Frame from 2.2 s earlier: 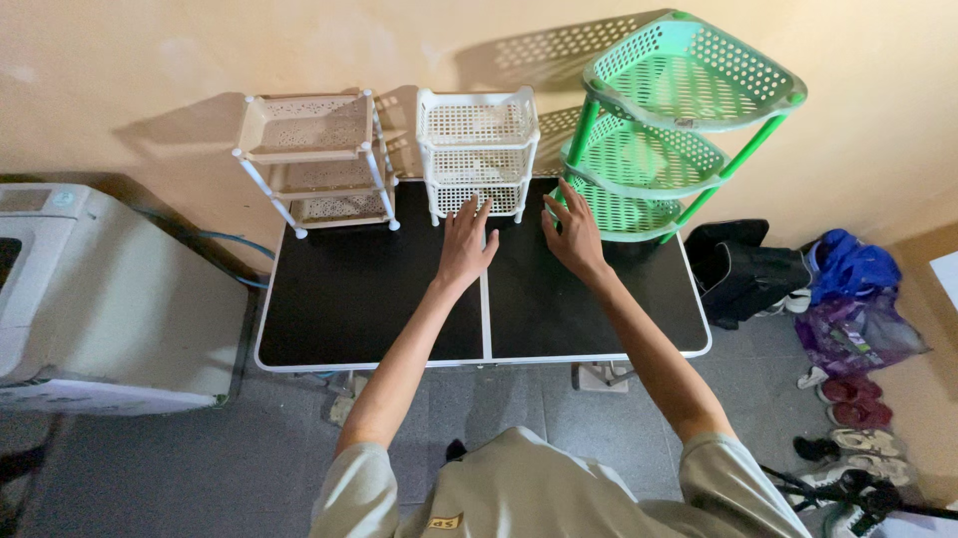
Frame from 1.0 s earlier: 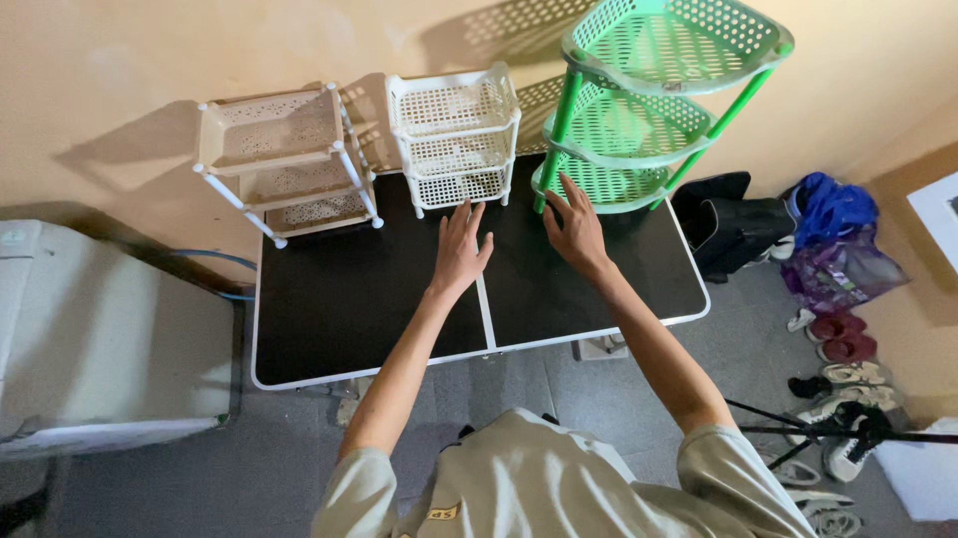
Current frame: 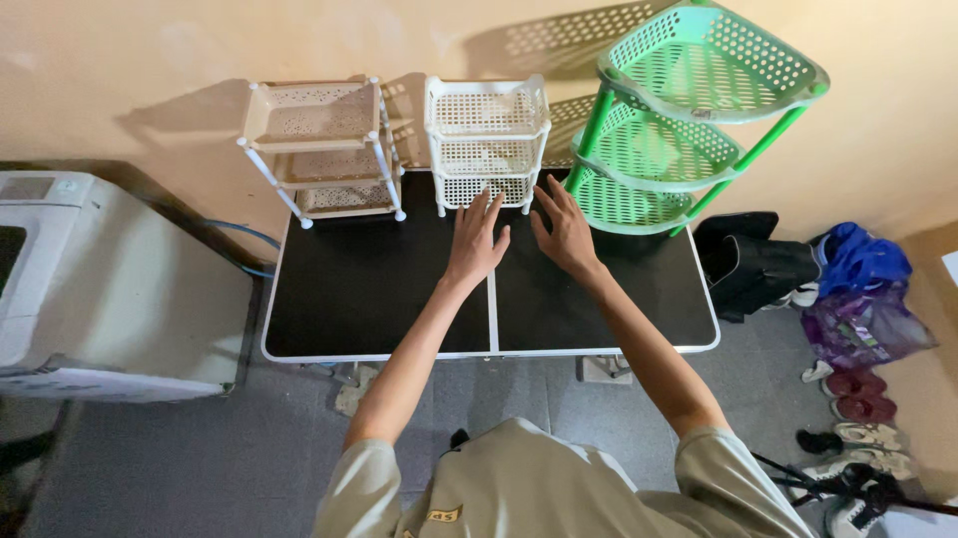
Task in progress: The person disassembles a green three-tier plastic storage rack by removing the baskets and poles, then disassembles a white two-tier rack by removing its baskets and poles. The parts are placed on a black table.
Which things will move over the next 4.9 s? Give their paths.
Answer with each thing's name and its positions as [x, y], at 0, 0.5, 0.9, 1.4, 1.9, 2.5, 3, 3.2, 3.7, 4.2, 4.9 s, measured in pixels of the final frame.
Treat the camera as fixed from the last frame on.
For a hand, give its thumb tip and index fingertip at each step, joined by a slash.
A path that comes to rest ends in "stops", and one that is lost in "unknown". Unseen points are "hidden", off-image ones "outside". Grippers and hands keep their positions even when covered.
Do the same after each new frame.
green tiered plastic rack: [659, 151] [659, 151] [659, 151] [659, 151] [659, 151] [659, 151] [659, 151] [659, 151] [659, 151] [723, 204] [743, 209]
green triangular basket: [708, 69] [708, 69] [708, 69] [708, 69] [708, 69] [708, 69] [708, 69] [708, 69] [708, 69] [766, 61] [757, 67]
green plastic pole: [768, 139] [768, 139] [768, 139] [768, 139] [768, 139] [768, 139] [768, 139] [768, 139] [774, 122] [799, 154] [809, 155]
green plastic pole: [594, 123] [594, 123] [594, 123] [594, 123] [594, 123] [594, 123] [594, 123] [594, 123] [594, 123] [649, 124] [650, 136]
left hand: [507, 228]/[499, 194] [497, 246]/[486, 213] [497, 291]/[488, 261] [468, 299]/[456, 271] [447, 302]/[434, 275] [513, 291]/[509, 262] [582, 259]/[577, 232] [611, 232]/[606, 205] [745, 130]/[768, 81] [786, 114]/[795, 70] [809, 83]/[777, 82]
right hand: [533, 216]/[536, 185] [530, 237]/[533, 208] [519, 272]/[528, 234] [490, 282]/[493, 252] [474, 289]/[478, 258] [546, 302]/[561, 275] [653, 251]/[669, 225] [705, 203]/[727, 176] [763, 117]/[757, 110] [781, 141]/[772, 136] [790, 140]/[776, 136]

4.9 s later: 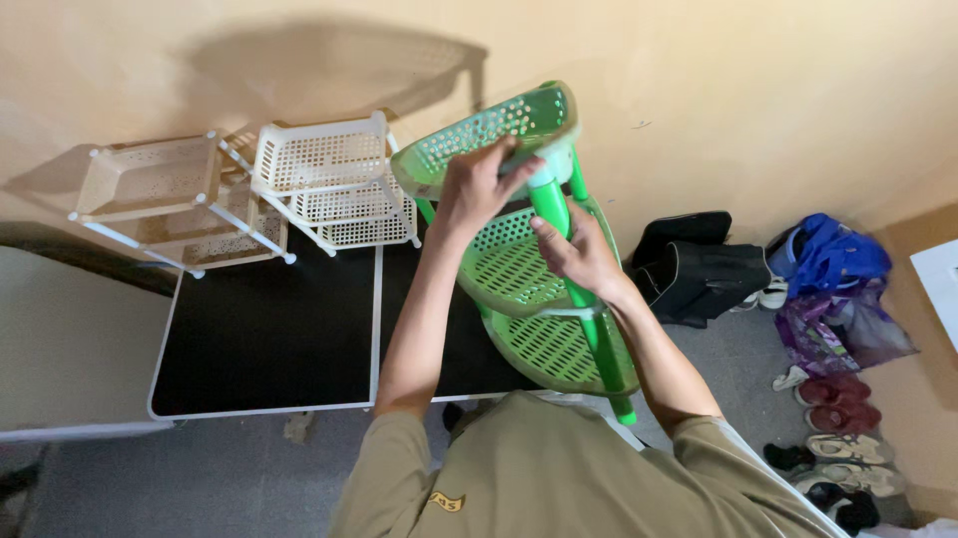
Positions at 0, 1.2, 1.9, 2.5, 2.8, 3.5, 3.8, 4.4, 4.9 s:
green tiered plastic rack: [539, 284] [522, 273] [545, 276] [534, 276] [534, 279] [521, 266] [522, 266] [542, 278] [558, 282]
green triangular basket: [486, 142] [480, 105] [507, 113] [496, 112] [484, 108] [485, 102] [483, 107] [497, 93] [505, 102]
green plastic pole: [576, 176] [578, 157] [537, 194] [525, 190] [518, 198] [507, 208] [498, 211] [420, 197] [458, 210]
green plastic pole: [560, 239] [397, 200] [436, 233] [427, 233] [421, 240] [418, 226] [416, 218] [465, 175] [570, 133]
green plastic pole: [427, 211] hidden [608, 130] [595, 133] [588, 133] [585, 118] [583, 114] [608, 131] [551, 160]
left hand: [538, 160]/[517, 155] [362, 92]/[373, 91] [535, 117]/[520, 98] [520, 106]/[504, 99] [500, 74]/[487, 73] [491, 97]/[481, 83] [478, 104]/[470, 92] [398, 99]/[406, 87] [537, 76]/[514, 83]
right hand: [535, 224]/[533, 214] [555, 147]/[564, 153] [515, 182]/[516, 178] [502, 174]/[501, 168] [495, 182]/[494, 167] [493, 195]/[478, 196] [583, 126]/[599, 108] [598, 113]/[600, 136] [528, 152]/[533, 156]

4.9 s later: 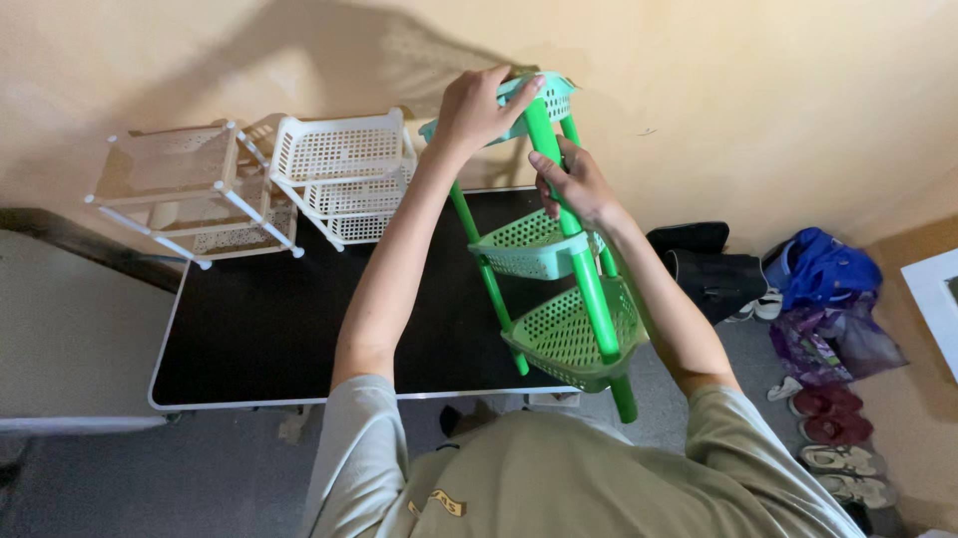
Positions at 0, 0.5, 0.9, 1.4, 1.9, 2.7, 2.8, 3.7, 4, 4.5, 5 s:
green tiered plastic rack: [557, 284] [557, 297] [574, 295] [674, 314] [693, 306] [704, 276] [705, 276] [595, 258] [529, 283] [424, 346] [391, 381]
green triangular basket: [509, 108] [502, 72] [509, 66] [509, 163] [502, 246] [515, 217] [515, 216] [484, 249] stops
green plastic pole: [463, 209] [453, 208] [475, 201] [573, 204] [607, 185] [619, 167] [619, 169] [475, 206] [411, 252] [443, 282] [440, 322]
green plastic pole: [572, 138] [566, 144] [586, 115] [700, 161] [737, 155] [743, 128] [742, 130] [578, 97] [486, 126] [423, 184] [422, 235]
green plastic pole: [552, 164] [553, 188] [605, 190] [747, 207] [791, 209] [811, 184] [813, 185] [716, 212] [675, 250] [586, 313] [550, 382]
left hand: [542, 82]/[518, 89] outside/[487, 26] [483, 8]/outside [478, 181]/[471, 167] [505, 308]/[502, 295] [505, 291]/[505, 271] [505, 289]/[504, 270] [515, 283]/[511, 255] [459, 324]/[448, 294] [402, 363]/[390, 332] [408, 367]/[397, 361]
right hand: [532, 154]/[536, 158] [539, 172]/[546, 183] [588, 180]/[590, 188] [735, 196]/[733, 214] [782, 195]/[777, 211] [805, 175]/[796, 194] [807, 176]/[797, 192] [701, 229]/[699, 231] [653, 254]/[657, 264] [564, 307]/[568, 300] [434, 346]/[437, 301]

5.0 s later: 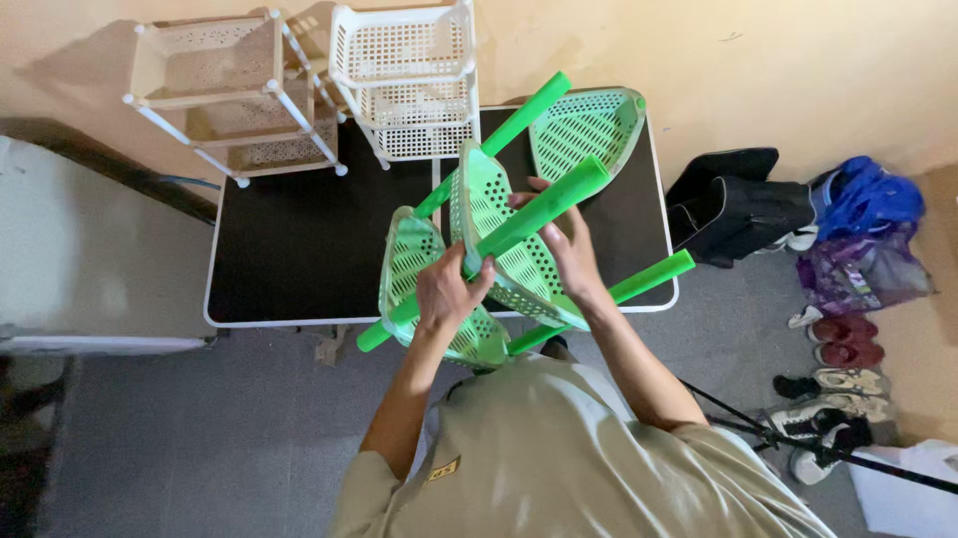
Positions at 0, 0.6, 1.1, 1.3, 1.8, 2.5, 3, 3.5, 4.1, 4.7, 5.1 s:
green tiered plastic rack: [479, 269] [478, 253] [478, 252] [480, 249] [452, 258] [433, 282] [447, 268] [391, 284] [346, 278] [344, 273] [339, 270]
green plastic pole: [542, 209] [536, 178] [536, 173] [547, 176] [730, 122] [584, 173] [572, 176] [550, 183] stops
green plastic pole: [525, 114] [528, 105] [531, 102] [542, 97] [498, 110] [469, 141] [544, 151] [469, 237] [416, 306] [407, 301] [411, 291]
green plastic pole: [648, 278] [636, 260] [637, 260] [646, 264] [608, 276] [583, 295] [602, 334] [543, 325] [497, 264] [487, 257] [480, 254]
left hand: [491, 259]/[476, 254] [491, 224]/[479, 219] [489, 227]/[479, 230] [489, 225]/[481, 228] [447, 258]/[436, 260] [431, 300]/[415, 298] [464, 351]/[439, 337] [375, 342]/[374, 339] [361, 280]/[340, 244] [342, 277]/[333, 254] [343, 271]/[334, 250]
right hand: [542, 230]/[537, 187] [536, 143]/[530, 183] [536, 141]/[532, 180] [549, 144]/[541, 182] [754, 116]/[729, 99] [582, 156]/[583, 176] [574, 97]/[526, 147] [472, 234]/[437, 211] [418, 324]/[373, 282] [408, 297]/[393, 292] [402, 305]/[392, 306]

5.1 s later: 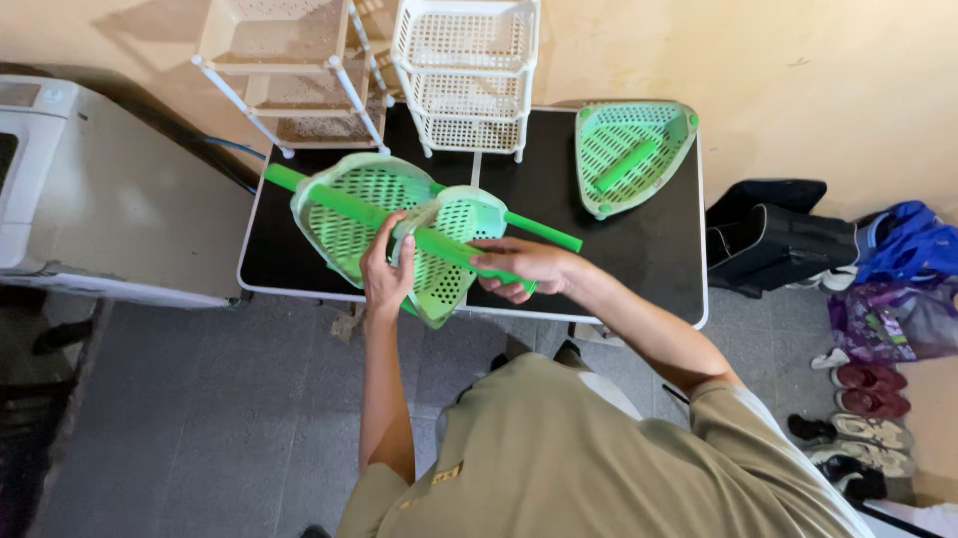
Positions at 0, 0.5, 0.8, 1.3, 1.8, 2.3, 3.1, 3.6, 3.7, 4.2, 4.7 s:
green tiered plastic rack: [404, 232] [418, 237] [419, 233] [432, 230] [439, 240] [431, 239] [439, 243] [428, 234] [435, 216] [449, 270] [494, 256]
green plastic pole: [473, 260] [470, 276] [470, 271] [482, 268] [499, 267] [493, 328] [476, 309] [506, 340] [549, 319] [641, 214] [647, 144]
green plastic pole: [543, 232] [560, 255] [559, 255] [575, 260] [582, 259] [573, 260] [564, 278] [577, 278] [598, 262] [619, 282] [664, 282]
left hand: [406, 234]/[399, 213] [410, 236]/[407, 216] [412, 234]/[410, 214] [422, 225]/[420, 206] [433, 232]/[431, 212] [405, 265]/[376, 243] [427, 264]/[425, 244] [390, 259]/[393, 237] [388, 256]/[390, 233] [368, 290]/[374, 264] [395, 281]/[405, 258]
right hand: [464, 273]/[451, 273] [477, 269]/[459, 262] [473, 273]/[461, 270] [484, 271]/[468, 263] [499, 273]/[478, 265] [497, 337]/[474, 314] [479, 318]/[466, 297] [527, 356]/[506, 325] [575, 336]/[543, 309] [645, 200]/[633, 207] [615, 196]/[597, 231]

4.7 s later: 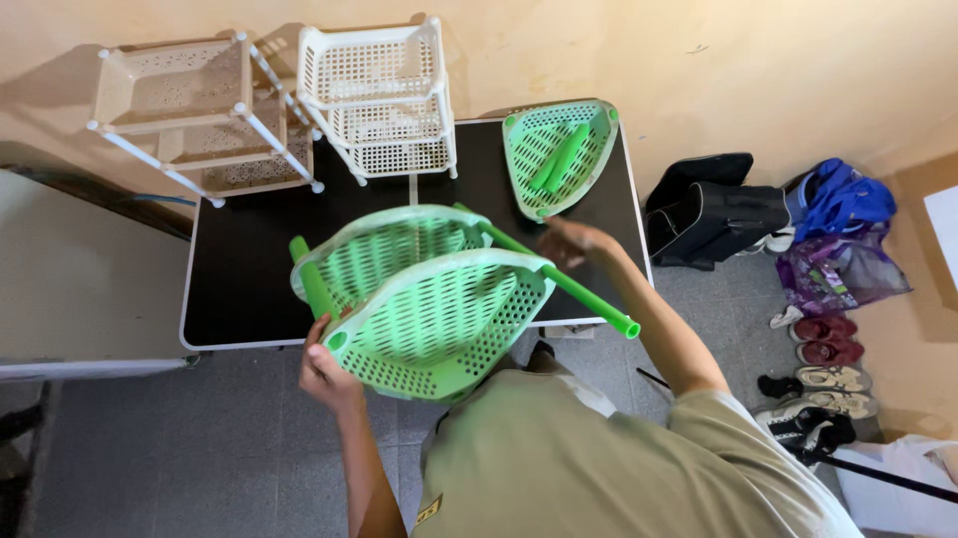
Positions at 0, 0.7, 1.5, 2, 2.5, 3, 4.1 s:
green tiered plastic rack: [419, 299] [529, 165] [592, 109] [584, 129] [591, 141] [574, 128] [604, 87]
green plastic pole: [591, 300] [706, 270] [670, 276] [691, 281] [670, 241] [651, 209] [705, 205]
left hand: [314, 345]/[328, 316] [401, 219]/[398, 186] [633, 156]/[636, 149] [634, 241]/[639, 169] [600, 206]/[605, 140] [593, 168]/[595, 114] [612, 103]/[610, 41]
right hand: [545, 212]/[536, 248] [690, 212]/[679, 215] [634, 252]/[699, 167] [641, 260]/[674, 162] [648, 224]/[678, 155] [646, 207]/[641, 222] [702, 201]/[694, 217]

